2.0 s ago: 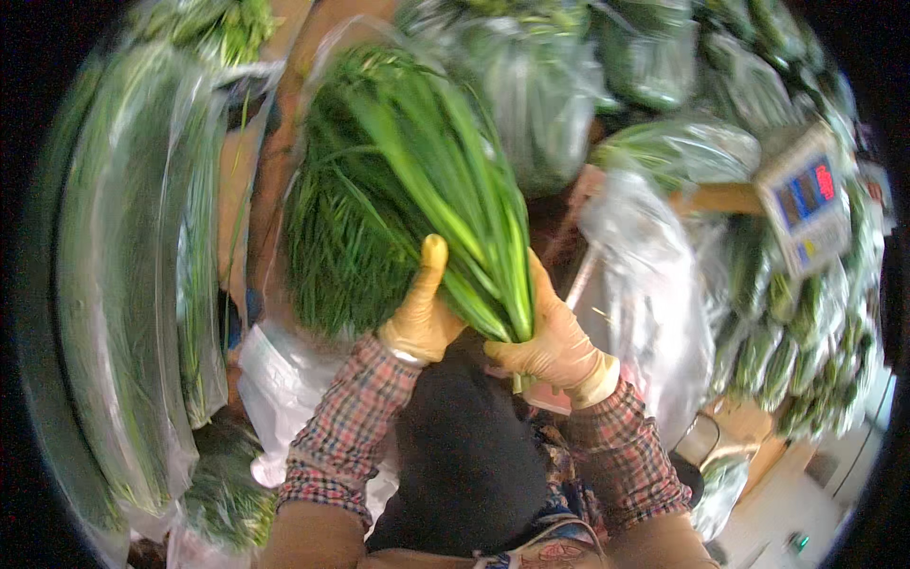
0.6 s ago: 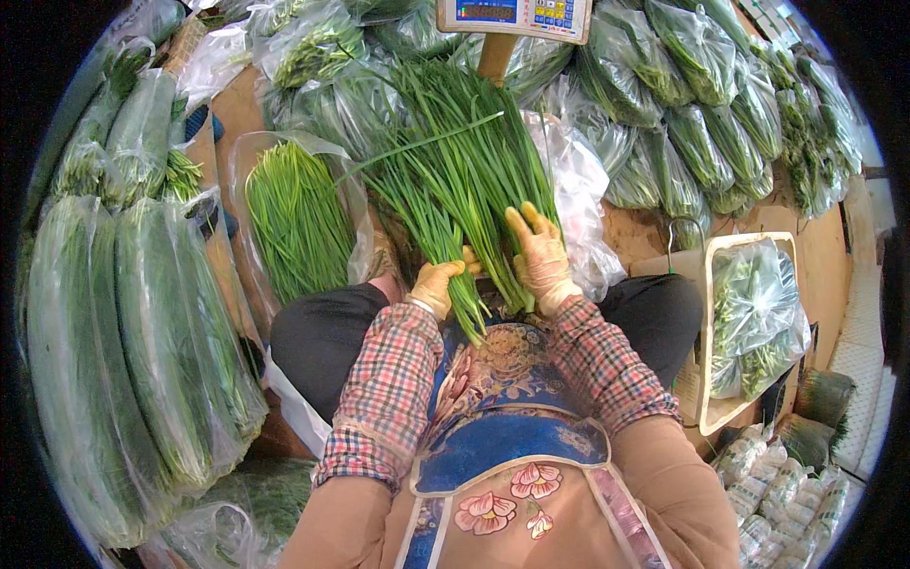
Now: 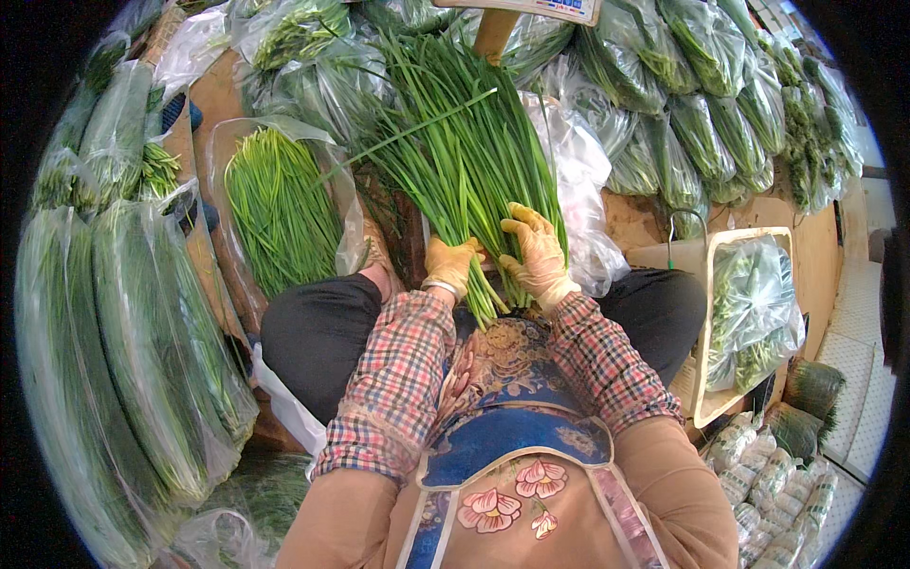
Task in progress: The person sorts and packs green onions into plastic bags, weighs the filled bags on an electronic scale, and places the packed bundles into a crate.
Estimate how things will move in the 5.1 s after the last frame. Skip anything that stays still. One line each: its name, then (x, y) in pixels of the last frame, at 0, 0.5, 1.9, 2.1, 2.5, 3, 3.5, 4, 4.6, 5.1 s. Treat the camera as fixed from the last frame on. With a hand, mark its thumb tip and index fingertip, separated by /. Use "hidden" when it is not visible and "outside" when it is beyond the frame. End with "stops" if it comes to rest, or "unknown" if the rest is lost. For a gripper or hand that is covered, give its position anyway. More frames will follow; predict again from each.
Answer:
bunch of green onions: (466, 164) (467, 159) (463, 164) (464, 164) (465, 166) (475, 169) (466, 167) (470, 169) (445, 164) (477, 164)
right hand: (507, 256)/(507, 223) (504, 249)/(502, 222) (488, 257)/(471, 233) (485, 260)/(474, 245) (484, 242)/(479, 235) (660, 219)/(660, 217) (482, 261)/(483, 248) (639, 214)/(651, 218) (420, 102)/(418, 93) (542, 228)/(565, 211)

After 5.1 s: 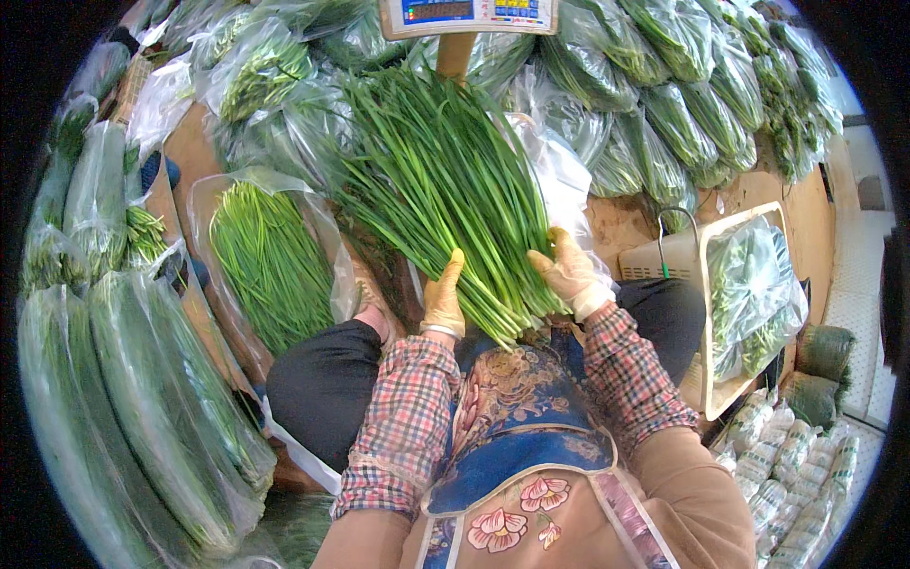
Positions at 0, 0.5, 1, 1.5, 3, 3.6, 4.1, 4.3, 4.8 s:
bunch of green onions: (458, 196) (436, 199) (437, 192) (463, 198) (439, 207) (460, 207) (464, 207) (465, 206) (458, 202)
left hand: (453, 254)/(457, 255) (443, 249)/(469, 243) (487, 255)/(488, 239) (464, 253)/(448, 247) (447, 273)/(459, 268) (452, 270)/(462, 268) (440, 268)/(457, 264) stops
right hand: (532, 254)/(553, 232) (461, 286)/(495, 242) (491, 254)/(497, 224) (510, 264)/(529, 246) (448, 195)/(457, 192) (525, 141)/(509, 142) (670, 225)/(662, 229) (654, 219)/(664, 222) (484, 286)/(477, 261)

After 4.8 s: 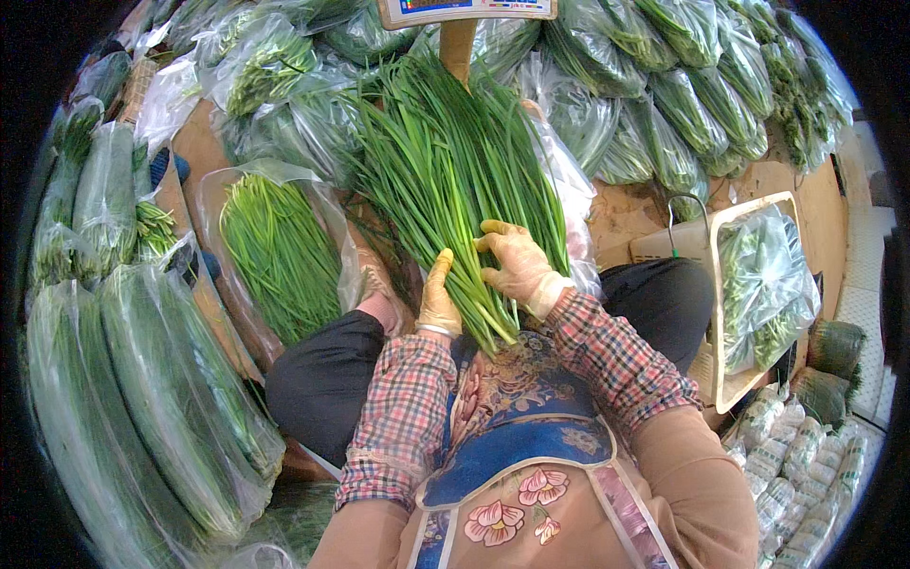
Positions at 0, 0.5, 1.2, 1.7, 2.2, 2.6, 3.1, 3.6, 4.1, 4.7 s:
bunch of green onions: (462, 188) (463, 191) (468, 200) (476, 195) (463, 197) (447, 189) (454, 196) stops
left hand: (443, 253)/(467, 248) (446, 252)/(463, 247) (422, 254)/(451, 247) (428, 246)/(465, 244) (446, 240)/(475, 238) (444, 242)/(487, 246) (435, 241)/(474, 238) (433, 242)/(470, 236) (427, 248)/(458, 244) (429, 249)/(460, 247)
right hand: (489, 272)/(482, 246) (497, 231)/(497, 220) (629, 196)/(634, 198) (612, 245)/(608, 240) (526, 271)/(545, 248) (478, 286)/(479, 270) (519, 245)/(505, 257) (531, 246)/(508, 242) (536, 269)/(540, 261) (672, 216)/(661, 212)

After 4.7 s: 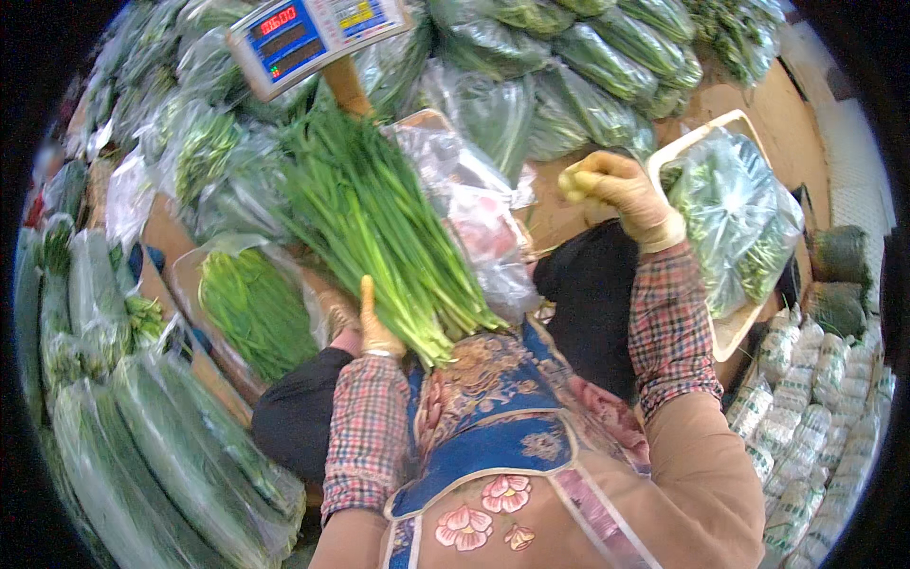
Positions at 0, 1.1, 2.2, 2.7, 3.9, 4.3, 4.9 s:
bunch of green onions: (381, 230) (381, 229) (406, 188) (447, 191) (518, 184) (501, 185) (508, 167)
clear plastic bag: (472, 213) (472, 213) (472, 213) (472, 213) (413, 222) (402, 216) (397, 238)
left hand: (365, 280)/(398, 269) (365, 278)/(395, 269) (463, 273)/(444, 233) (496, 254)/(452, 234) (435, 235)/(443, 205) (447, 227)/(453, 200) (309, 208)/(301, 176)
right hand: (578, 177)/(569, 177) (629, 179)/(609, 180) (470, 339)/(471, 232) (484, 286)/(462, 280) (560, 241)/(505, 224) (554, 242)/(503, 230) (583, 233)/(523, 214)

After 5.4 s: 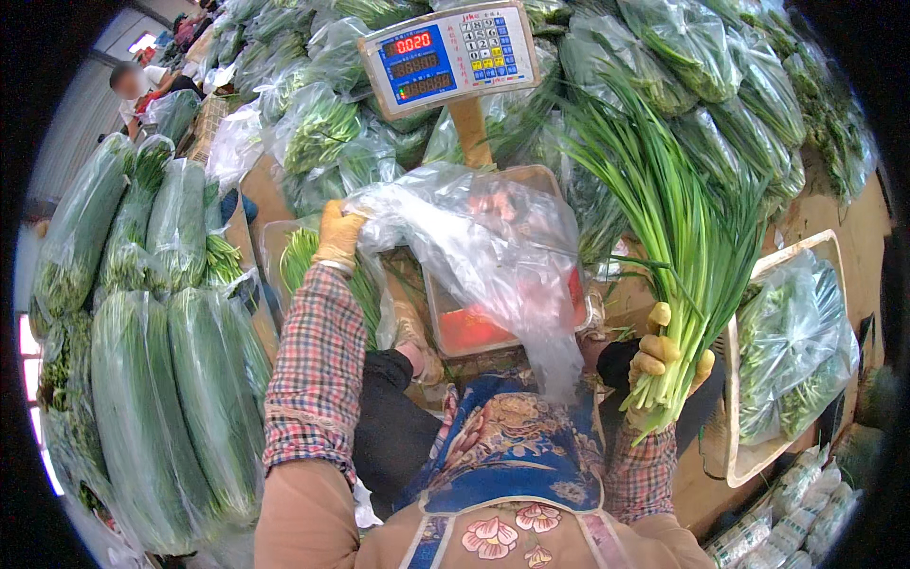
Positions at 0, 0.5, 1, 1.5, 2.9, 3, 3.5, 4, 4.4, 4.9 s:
bunch of green onions: (690, 249) (785, 290) hidden (339, 423) (308, 417) (329, 382) (432, 216) (456, 238) (482, 243) (504, 239)
clear plastic bag: (486, 256) (512, 246) (465, 366) (484, 417) (361, 374) (381, 354) (417, 246) (460, 258) (449, 261) (485, 251)
left hand: (362, 211)/(355, 207) (398, 154)/(413, 173) (193, 296)/(271, 267) (196, 425)/(223, 394) (187, 432)/(201, 405) (200, 422)/(207, 389) (200, 198)/(194, 191) (412, 298)/(381, 261) (338, 282)/(278, 265) (372, 238)/(371, 242)
right hand: (707, 354)/(673, 297) (775, 391)/(762, 305) (695, 502)/(710, 347) (482, 408)/(428, 381) (464, 397)/(429, 343) (472, 369)/(451, 306) (563, 264)/(569, 219) (544, 242)/(540, 216) (567, 245)/(562, 236) (575, 274)/(569, 238)

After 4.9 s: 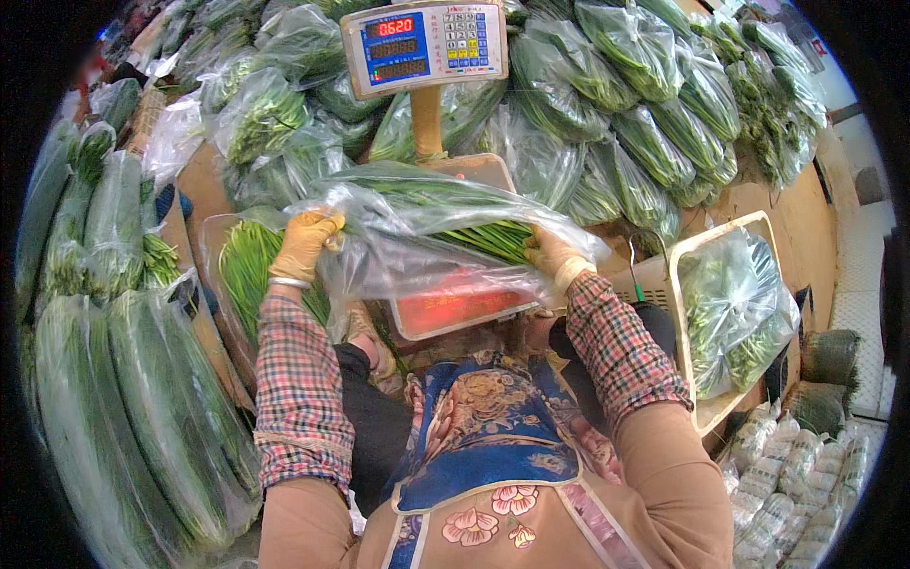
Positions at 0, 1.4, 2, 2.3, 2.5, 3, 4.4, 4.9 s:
bunch of green onions: (458, 225) (440, 230) (445, 244) (439, 230) stops
clear plastic bag: (444, 235) (418, 239) (426, 246) (427, 240) (277, 219) stops
open plastic bag of green onions: (253, 273) (253, 273) (253, 273) (253, 273) (253, 273) (253, 273) (253, 273) (266, 308)
left hand: (336, 221)/(334, 225) (475, 295)/(482, 278) (477, 307)/(481, 293) (473, 311)/(479, 289) (476, 321)/(482, 284) (292, 336)/(262, 354) (277, 337)/(256, 328) (284, 285)/(249, 282)
right hand: (529, 255)/(523, 222) (507, 275)/(508, 258) (523, 261)/(521, 252) (496, 354)/(480, 342) (475, 366)/(461, 349) (442, 380)/(435, 355) (291, 316)/(279, 313) (332, 258)/(325, 232)

